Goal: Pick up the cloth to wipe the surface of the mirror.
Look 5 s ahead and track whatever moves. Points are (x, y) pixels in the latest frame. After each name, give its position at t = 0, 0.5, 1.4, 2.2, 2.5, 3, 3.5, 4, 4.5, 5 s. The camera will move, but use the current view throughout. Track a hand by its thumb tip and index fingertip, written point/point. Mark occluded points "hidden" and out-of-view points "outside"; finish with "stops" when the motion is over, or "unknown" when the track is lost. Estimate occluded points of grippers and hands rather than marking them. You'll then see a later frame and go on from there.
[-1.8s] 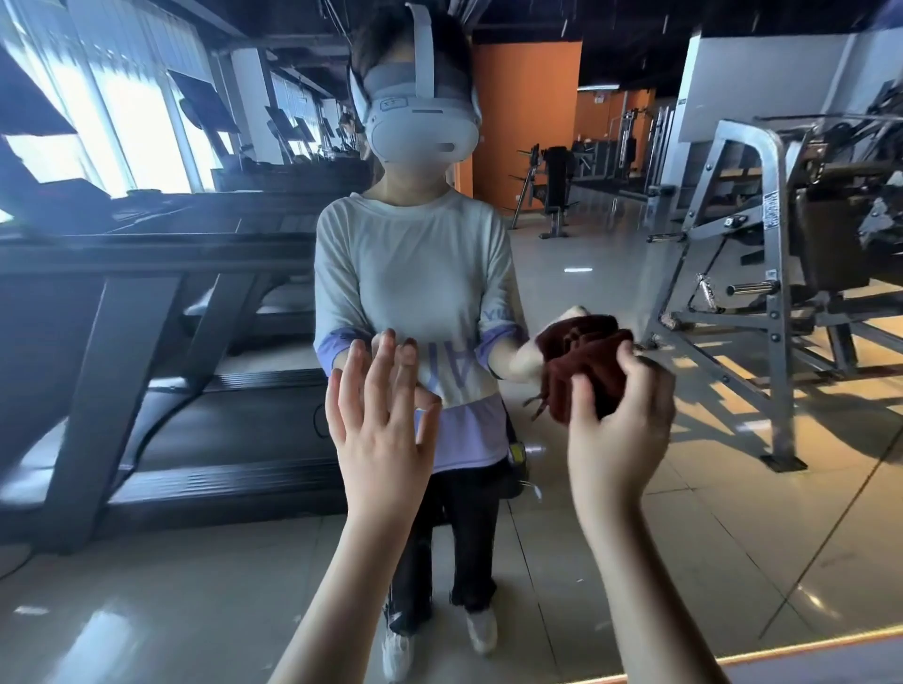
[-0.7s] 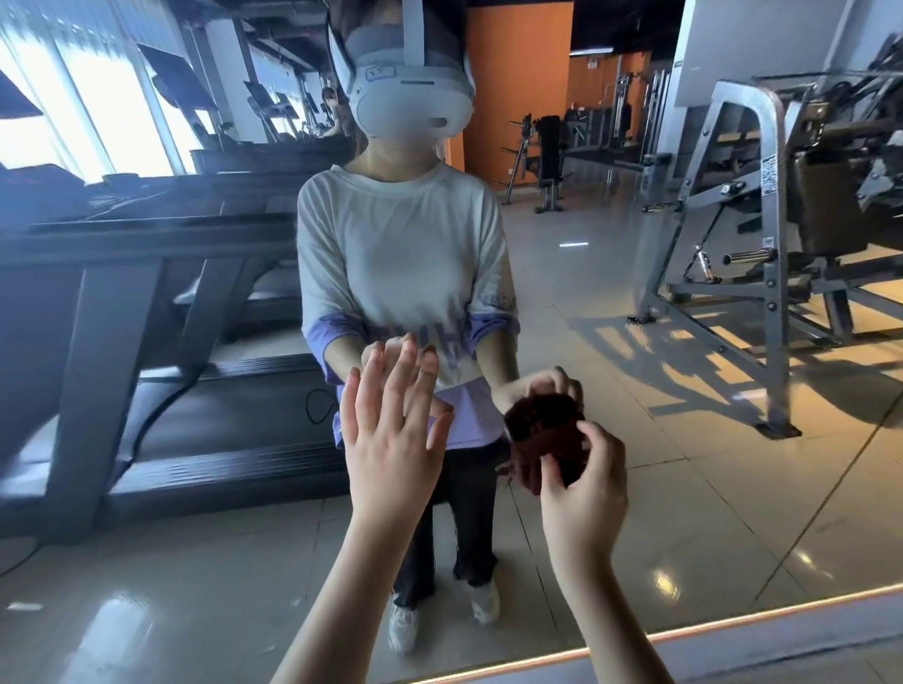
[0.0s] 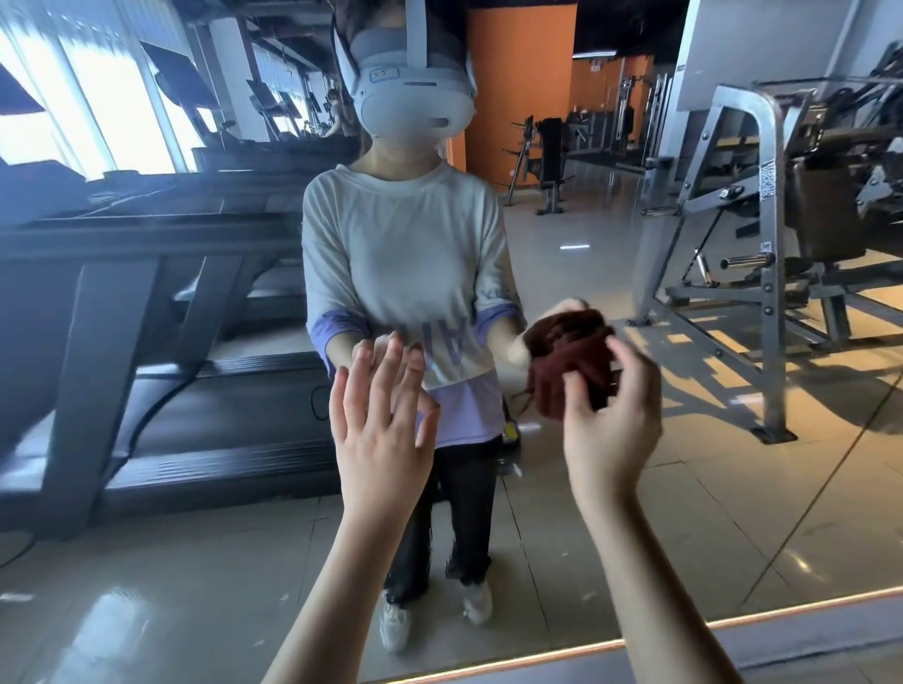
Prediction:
dark red cloth: (573, 369) (601, 316) (590, 384) (611, 389) (620, 354) (664, 290) (685, 236) (646, 219) (705, 276) (704, 326)
left hand: (420, 397)/(406, 348) (457, 381)/(430, 328) (477, 369)/(456, 322) (522, 385)/(507, 332) (540, 373)/(518, 325) (536, 377)/(518, 326) (544, 363)/(520, 310) (557, 331)/(529, 277) (563, 326)/(529, 281) (551, 327)/(524, 287)
right hand: (578, 375)/(606, 341) (610, 322)/(630, 282) (590, 392)/(618, 355) (611, 396)/(635, 360) (635, 355)/(641, 317) (680, 288)/(700, 249) (694, 240)/(722, 191) (657, 224)/(673, 172) (713, 279)/(749, 237) (702, 329)/(736, 298)

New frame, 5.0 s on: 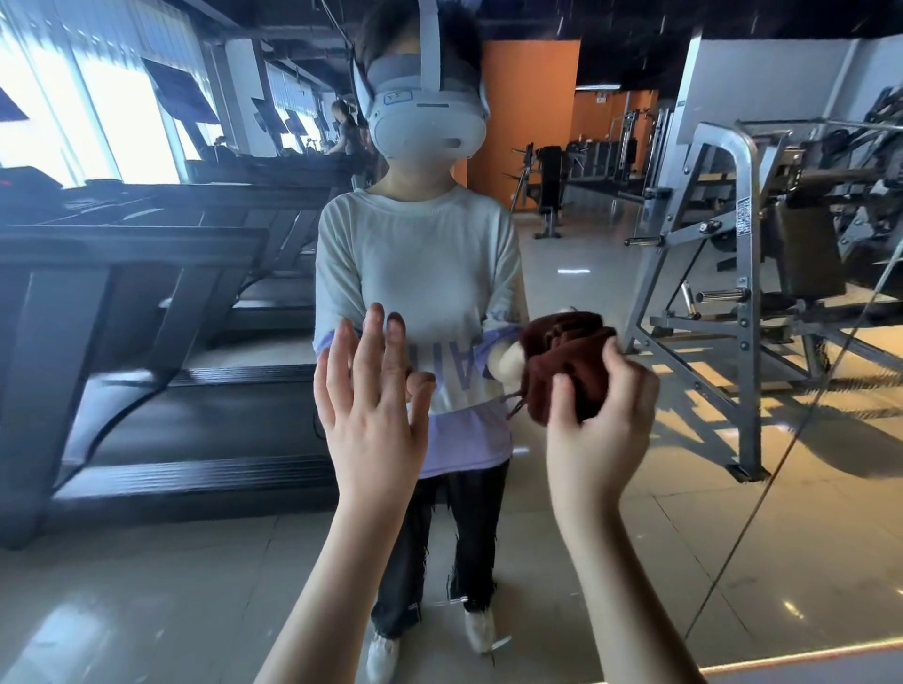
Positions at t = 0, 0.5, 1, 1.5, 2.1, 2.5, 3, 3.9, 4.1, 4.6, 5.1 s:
dark red cloth: (567, 371) (517, 425) (544, 447) (548, 451) (534, 412) (546, 347) (615, 302) (564, 391) (633, 375) (600, 434) (542, 474)
left hand: (415, 364)/(381, 322) (445, 406)/(430, 349) (444, 404)/(429, 351) (442, 403)/(428, 350) (441, 405)/(428, 349) (442, 403)/(428, 348) (464, 380)/(456, 325) (468, 378)/(457, 327) (461, 387)/(456, 340) stops
right hand: (563, 375)/(601, 344) (517, 432)/(550, 391) (547, 452)/(578, 419) (548, 456)/(588, 426) (535, 418)/(561, 375) (561, 355)/(575, 303) (622, 306)/(656, 260) (570, 398)/(594, 355) (641, 374)/(670, 345) (596, 449)/(631, 412) (538, 485)/(570, 446)

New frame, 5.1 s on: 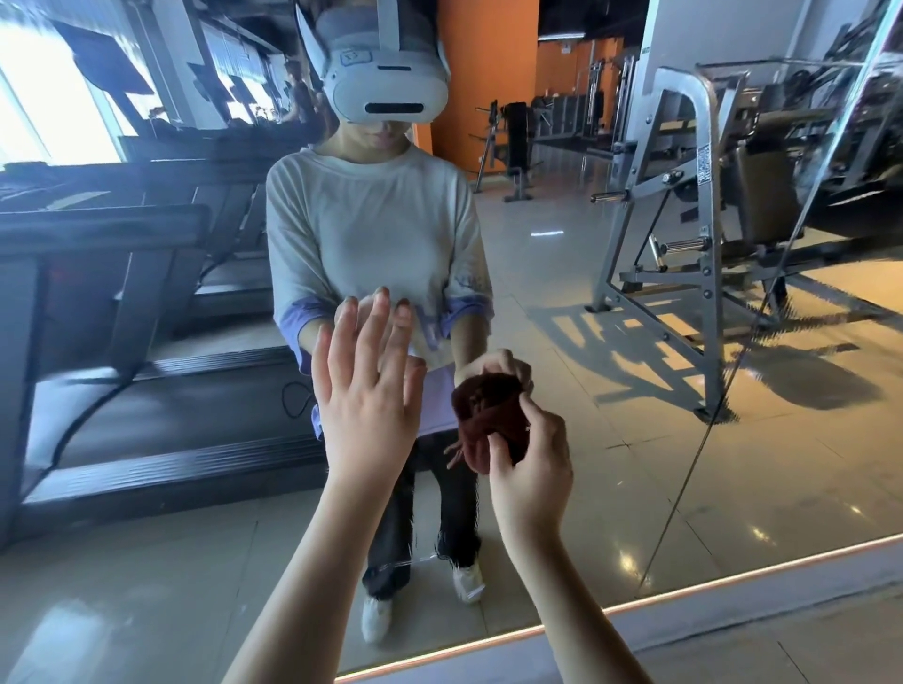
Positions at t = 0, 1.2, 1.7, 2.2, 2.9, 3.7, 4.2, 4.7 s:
dark red cloth: (492, 429) (567, 270) (622, 254) (649, 291) (618, 348) (626, 402) (628, 387) (618, 343)
left hand: (403, 350)/(392, 305) (469, 331)/(451, 276) (468, 333)/(449, 281) (470, 330)/(453, 279) (487, 335)/(447, 280) (496, 366)/(478, 312) (500, 366)/(480, 314) (491, 360)/(476, 314)
right hand: (489, 440)/(517, 399) (582, 270)/(592, 234) (640, 254)/(662, 222) (645, 297)/(663, 278) (616, 347)/(641, 326) (619, 407)/(653, 386) (622, 391)/(658, 371) (624, 340)/(638, 319)

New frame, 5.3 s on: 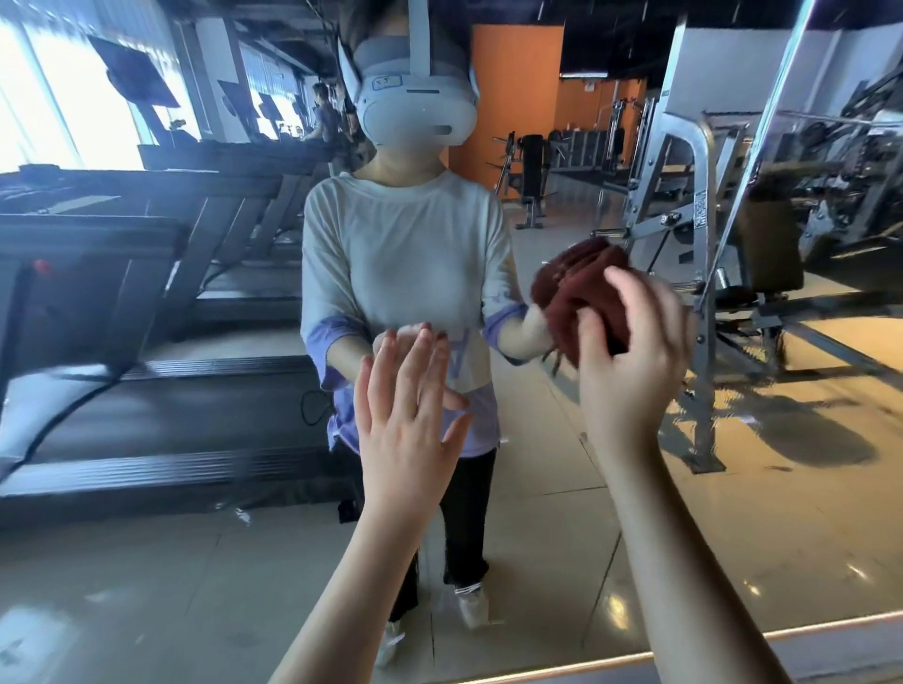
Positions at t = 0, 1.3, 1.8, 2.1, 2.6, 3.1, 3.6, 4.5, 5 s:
dark red cloth: (584, 300) (588, 378) (566, 411) (580, 433) (548, 466) (602, 435) (577, 386) (651, 251) (725, 275)
left hand: (461, 398)/(433, 337) (454, 392)/(432, 337) (449, 392)/(431, 336) (454, 393)/(431, 337) (453, 393)/(430, 338) (448, 392)/(428, 338) (452, 395)/(435, 340) (530, 373)/(517, 308) (532, 373)/(511, 311)
right hand: (596, 305)/(612, 277) (590, 398)/(607, 363) (567, 423)/(589, 395) (576, 448)/(601, 421) (551, 473)/(576, 449) (600, 440)/(631, 421) (584, 394)/(598, 367) (667, 261)/(680, 222) (725, 284)/(752, 248)

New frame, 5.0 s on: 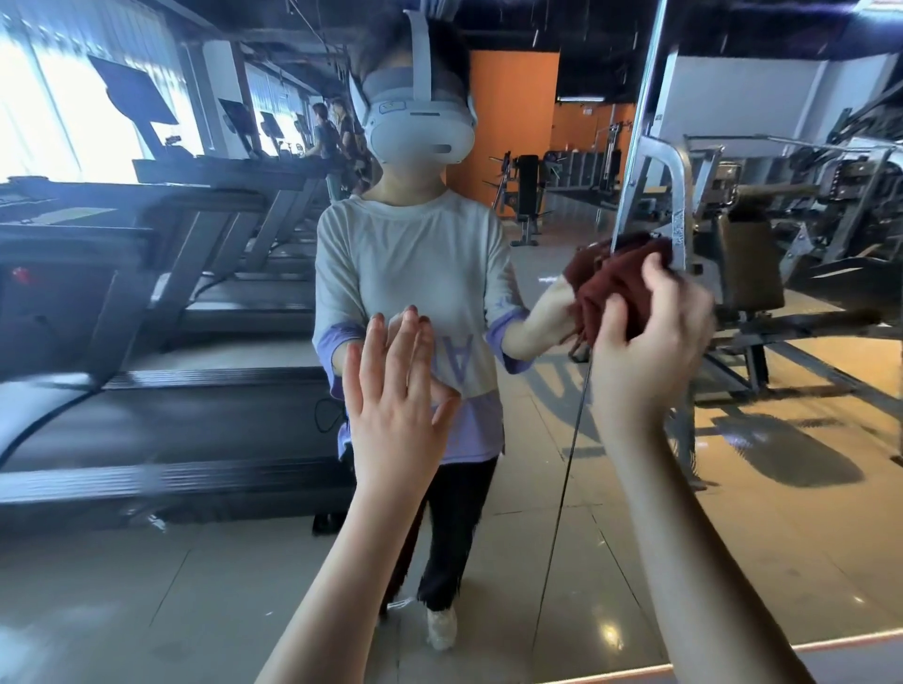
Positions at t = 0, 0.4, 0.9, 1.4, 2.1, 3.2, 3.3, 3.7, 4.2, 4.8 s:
dark red cloth: (618, 290) (590, 332) (525, 390) (552, 402) (536, 456) (485, 501) (521, 494) (585, 442) (566, 444) (651, 325)
left hand: (446, 384)/(414, 323) (442, 382)/(410, 325) (443, 382)/(416, 324) (442, 380)/(414, 324) (454, 398)/(432, 348) (426, 419)/(429, 372) (424, 419)/(428, 373) (425, 416)/(429, 372) (457, 414)/(455, 364) (528, 392)/(517, 336)
right hand: (617, 299)/(641, 264) (589, 342)/(609, 308) (538, 404)/(546, 372) (560, 411)/(579, 384) (530, 466)/(555, 434) (480, 513)/(507, 487) (517, 504)/(549, 484) (584, 448)/(619, 429) (563, 453)/(592, 423) (662, 331)/(683, 300)

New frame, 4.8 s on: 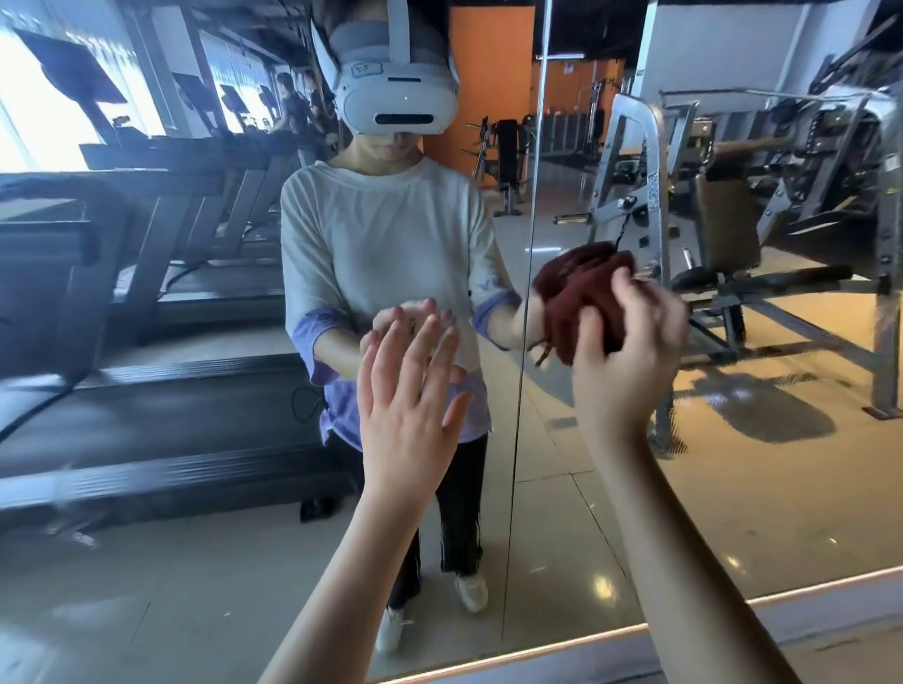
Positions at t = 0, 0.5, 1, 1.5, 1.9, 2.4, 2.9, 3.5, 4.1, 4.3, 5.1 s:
dark red cloth: (584, 303) (606, 328) (549, 381) (572, 408) (572, 433) (552, 469) (560, 429) (594, 349) (637, 299) (608, 306) (615, 339)
left hand: (462, 381)/(441, 324) (452, 376)/(441, 324) (452, 376)/(440, 325) (455, 375)/(443, 330) (469, 402)/(458, 353) (465, 400)/(460, 351) (462, 399)/(460, 351) (462, 402)/(459, 350) (534, 365)/(525, 305) stops
right hand: (595, 309)/(616, 275) (605, 326)/(634, 301) (552, 388)/(572, 358) (574, 421)/(597, 390) (572, 445)/(601, 415) (544, 480)/(578, 452) (560, 436)/(586, 405) (598, 362)/(619, 323) (641, 308)/(666, 266) (623, 313)/(632, 273) (619, 350)/(642, 307)

